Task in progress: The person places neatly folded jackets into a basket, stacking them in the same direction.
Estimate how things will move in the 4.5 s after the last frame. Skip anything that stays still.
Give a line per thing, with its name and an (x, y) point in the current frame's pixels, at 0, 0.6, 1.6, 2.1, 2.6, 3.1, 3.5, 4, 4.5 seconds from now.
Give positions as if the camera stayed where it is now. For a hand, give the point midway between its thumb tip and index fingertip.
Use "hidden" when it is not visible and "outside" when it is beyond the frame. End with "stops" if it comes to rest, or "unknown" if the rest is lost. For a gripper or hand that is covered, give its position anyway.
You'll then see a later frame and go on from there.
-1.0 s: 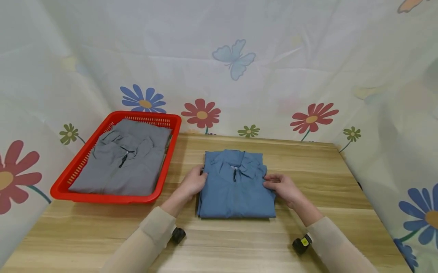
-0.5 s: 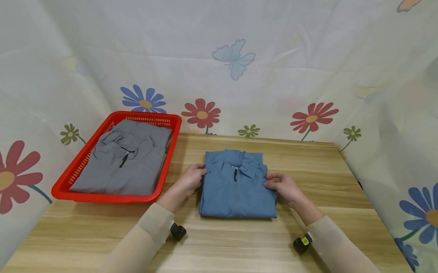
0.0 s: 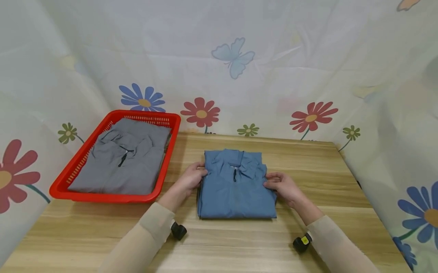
folded blue jacket: (236, 186) (235, 187) (234, 183) (225, 177) (210, 166) (193, 158) (177, 154) (156, 153) (141, 155)
left hand: (204, 167) (204, 169) (201, 163) (189, 155) (174, 145) (160, 136) (147, 134) (129, 132) (114, 136)
right hand: (259, 179) (260, 177) (257, 168) (250, 160) (238, 147) (222, 139) (208, 138) (191, 139) (176, 143)

